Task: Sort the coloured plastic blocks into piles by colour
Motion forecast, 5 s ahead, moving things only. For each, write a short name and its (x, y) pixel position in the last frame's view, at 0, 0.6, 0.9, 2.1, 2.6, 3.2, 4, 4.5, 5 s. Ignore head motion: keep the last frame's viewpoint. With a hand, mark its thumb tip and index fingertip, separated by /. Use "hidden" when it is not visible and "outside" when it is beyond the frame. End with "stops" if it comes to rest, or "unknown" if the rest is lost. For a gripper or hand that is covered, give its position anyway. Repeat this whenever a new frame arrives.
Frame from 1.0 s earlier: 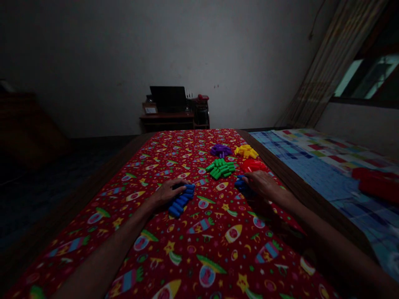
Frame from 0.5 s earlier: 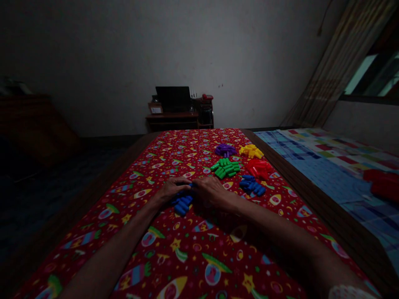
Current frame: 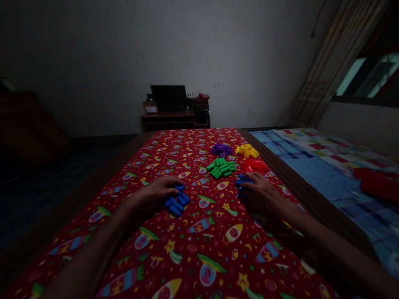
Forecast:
blue plastic block: (178, 190) (206, 193) (229, 185) hidden hidden hidden hidden hidden hidden
blue plastic block: hidden hidden hidden (172, 200) (216, 200) (253, 191) hidden hidden hidden
blue plastic block: (176, 209) (176, 209) (176, 209) (176, 209) (178, 210) (181, 211) (248, 184) hidden hidden
left hand: (178, 192)/(182, 186) (207, 195)/(207, 187) (190, 192)/(191, 185) (168, 205)/(174, 200) (212, 202)/(215, 186) (173, 215)/(180, 207) (210, 189)/(211, 185) (177, 177)/(179, 175) (159, 175)/(159, 172)
right hand: (243, 190)/(240, 188) (213, 201)/(206, 190) (235, 191)/(230, 186) (258, 186)/(257, 185) (233, 203)/(227, 192) (258, 195)/(255, 192) (246, 185)/(242, 181) (276, 155)/(273, 163) (283, 153)/(275, 159)

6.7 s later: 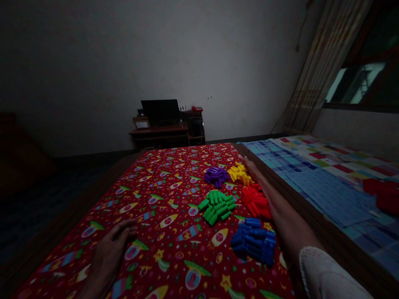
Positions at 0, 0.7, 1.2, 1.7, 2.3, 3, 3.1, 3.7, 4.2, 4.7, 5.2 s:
heap of coloured plastic blocks: (237, 206) (227, 207) (219, 221) (212, 223) (173, 227) (165, 228) (161, 229) (166, 223) (145, 244) (143, 227) (148, 237)
left hand: (133, 228)/(134, 223) (137, 227)/(139, 224) (139, 227)/(142, 225) (225, 282)/(238, 255) (211, 249)/(216, 242) outside/(184, 287) (166, 298)/(183, 269) (143, 228)/(134, 208) (129, 211)/(135, 196) (134, 249)/(143, 231) (111, 232)/(115, 218)
right hand: (243, 154)/(238, 161) (212, 159)/(206, 165) (185, 185)/(177, 195) (250, 182)/(241, 181) (186, 188)/(175, 195) (213, 236)/(209, 212) (187, 235)/(184, 209) (183, 192)/(182, 195) (151, 241)/(145, 222) (143, 272)/(130, 236) (163, 183)/(162, 184)

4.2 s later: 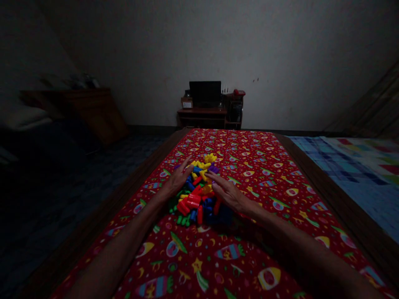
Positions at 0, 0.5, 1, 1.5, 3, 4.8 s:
heap of coloured plastic blocks: (198, 191) (195, 180) (195, 190) (192, 192) (191, 188) (189, 179)
left hand: (193, 165)/(193, 157) (194, 191)/(198, 182) (177, 177)/(177, 170) (182, 161)/(188, 160) (176, 168)/(179, 164) (197, 199)/(206, 192)
right hand: (213, 186)/(204, 175) (199, 206)/(193, 181) (211, 154)/(208, 154) (206, 171)/(197, 168) (273, 177)/(271, 172) (226, 161)/(227, 156)

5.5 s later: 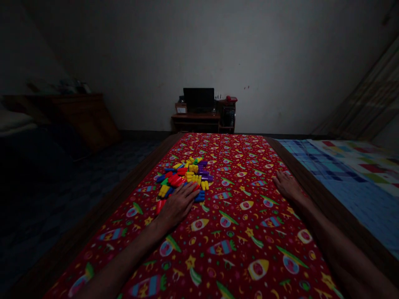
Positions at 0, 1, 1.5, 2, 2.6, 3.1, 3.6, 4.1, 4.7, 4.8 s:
heap of coloured plastic blocks: (183, 181) (202, 178) (212, 182) (217, 183) (219, 182) (222, 178) (223, 182) (229, 186) (232, 191) (235, 189)
left hand: (191, 199)/(199, 190) (211, 198)/(211, 175) (179, 158)/(179, 153) (206, 156)/(209, 158) (174, 232)/(170, 197) (237, 202)/(234, 173) (216, 150)/(217, 153) (234, 163)/(239, 166) (216, 192)/(214, 174) (228, 207)/(230, 184)

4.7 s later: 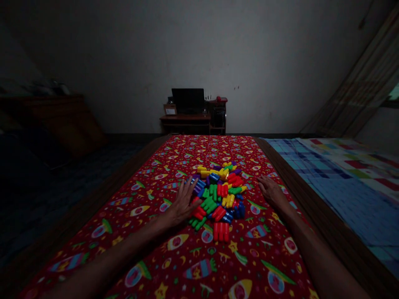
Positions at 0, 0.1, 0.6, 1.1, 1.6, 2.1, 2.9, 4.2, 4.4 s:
heap of coloured plastic blocks: (218, 198) (220, 196) (214, 183) (210, 187) (206, 193) (201, 188) (203, 195) stops
yellow plastic block: hidden hidden hidden hidden hidden hidden (241, 161) (259, 163) (259, 163)
yellow plastic block: hidden hidden hidden hidden hidden hidden (211, 164) (215, 167) (246, 157)
left hand: (199, 201)/(198, 181) (211, 218)/(213, 192) (232, 214)/(238, 205) (178, 178)/(184, 172) (189, 183)/(191, 173) (206, 220)/(215, 203) (184, 182)/(186, 177) stops
right hand: (259, 184)/(254, 179) (259, 184)/(254, 179) (259, 184)/(254, 180) (235, 156)/(228, 158) (221, 158)/(211, 161) (217, 191)/(216, 177) (242, 161)/(242, 167) (221, 167)/(217, 165) (247, 158)/(246, 156)

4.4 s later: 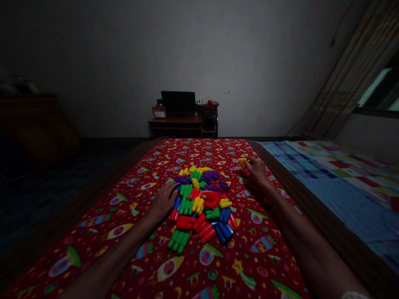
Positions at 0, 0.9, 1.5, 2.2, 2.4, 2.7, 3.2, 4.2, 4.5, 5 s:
yellow plastic block: (243, 160) (253, 170) (253, 170) (253, 170) (253, 170) (253, 170) (253, 170) hidden hidden hidden
yellow plastic block: (196, 184) (196, 180) (220, 173) (249, 163) stops
yellow plastic block: (198, 205) (198, 205) (198, 205) (198, 207) (198, 207) (205, 179) (256, 165) hidden hidden hidden
yellow plastic block: (225, 203) (225, 203) (225, 203) (225, 203) (225, 203) (225, 203) (225, 203) (253, 169) (249, 165) (262, 172)
right hand: (245, 162)/(243, 160) (196, 182)/(192, 176) (242, 156)/(244, 158) (198, 213)/(199, 207) (199, 218)/(199, 211) (205, 181)/(210, 180) (257, 158)/(258, 162) (255, 168)/(257, 174) (246, 163)/(242, 161) (208, 194)/(215, 201)

